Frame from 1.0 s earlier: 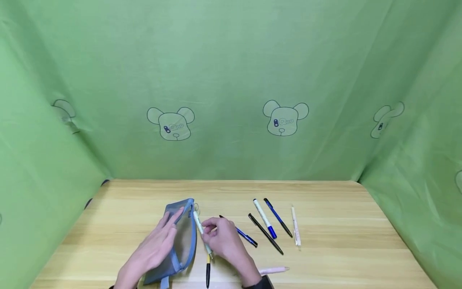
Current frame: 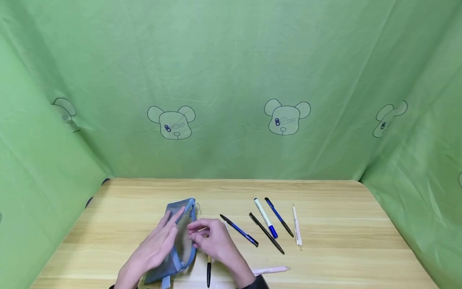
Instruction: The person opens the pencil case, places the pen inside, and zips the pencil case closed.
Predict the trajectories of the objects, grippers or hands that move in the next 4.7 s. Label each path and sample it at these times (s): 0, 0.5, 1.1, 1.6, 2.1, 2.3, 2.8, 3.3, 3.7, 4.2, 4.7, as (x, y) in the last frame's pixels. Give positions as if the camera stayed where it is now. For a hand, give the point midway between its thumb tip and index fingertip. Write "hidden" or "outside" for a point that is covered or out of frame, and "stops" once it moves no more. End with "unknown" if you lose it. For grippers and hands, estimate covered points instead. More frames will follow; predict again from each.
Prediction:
cream white pen: (297, 226) (297, 226) (297, 226) (297, 226) (297, 226) (297, 226) (298, 223) (300, 223) (301, 221) (290, 216) (275, 214)
right hand: (190, 231) (219, 214) (258, 203) (277, 204) (292, 208) (296, 212) (300, 218) (301, 219) (301, 214) (291, 206) (276, 202)

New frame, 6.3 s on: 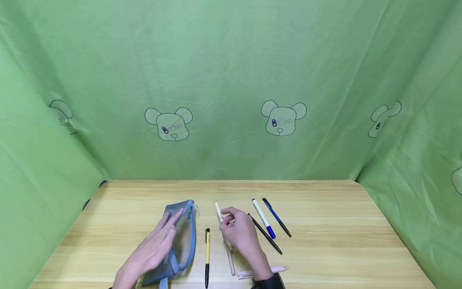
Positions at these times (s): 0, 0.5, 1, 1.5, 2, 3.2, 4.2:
cream white pen: (223, 227) (212, 232) (201, 237) (195, 237) (177, 241) hidden hidden

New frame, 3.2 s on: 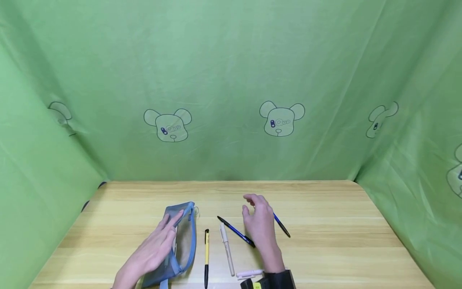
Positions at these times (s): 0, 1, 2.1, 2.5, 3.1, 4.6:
blue and black ballpoint pen: (279, 222) (279, 222) (276, 217) (278, 218) (276, 211) (230, 214)
right hand: (245, 202) (274, 203) (277, 216) (278, 217) (276, 210) (233, 214)

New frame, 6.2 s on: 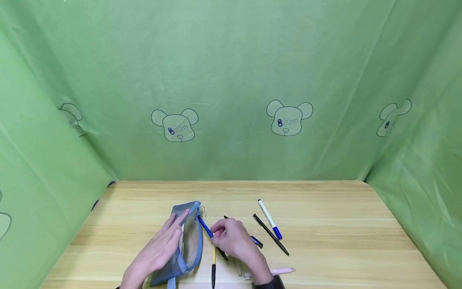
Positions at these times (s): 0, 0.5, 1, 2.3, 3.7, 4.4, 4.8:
blue and black ballpoint pen: (212, 238) (203, 238) (197, 239) (186, 239) stops
right hand: (214, 235) (204, 235) (197, 233) (236, 210) (270, 214) (272, 214) (267, 211)

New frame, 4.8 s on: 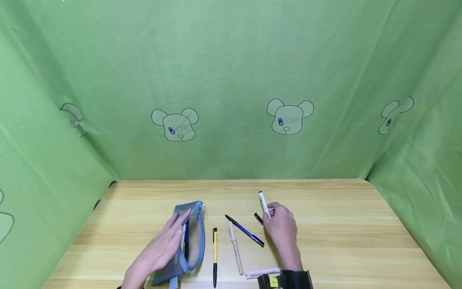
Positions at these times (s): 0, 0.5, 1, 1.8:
white marker with blue cap: (267, 212) (259, 212) (251, 213) (233, 220)
right hand: (268, 210) (260, 210) (252, 213) (234, 220)

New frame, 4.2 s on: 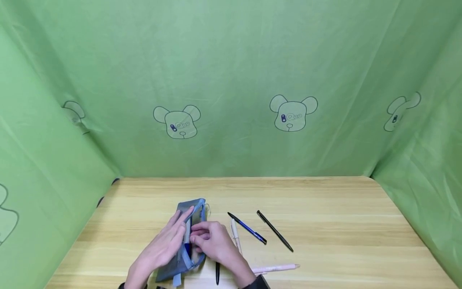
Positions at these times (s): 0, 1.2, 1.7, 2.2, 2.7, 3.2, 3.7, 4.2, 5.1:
black pen: (275, 231) (275, 231) (275, 231) (275, 231) (267, 222) (268, 219) (267, 214) (261, 213) (247, 211)
right hand: (193, 232) (248, 209) (264, 212) (271, 219) (274, 224) (275, 224) (271, 211) (264, 210) (248, 212)

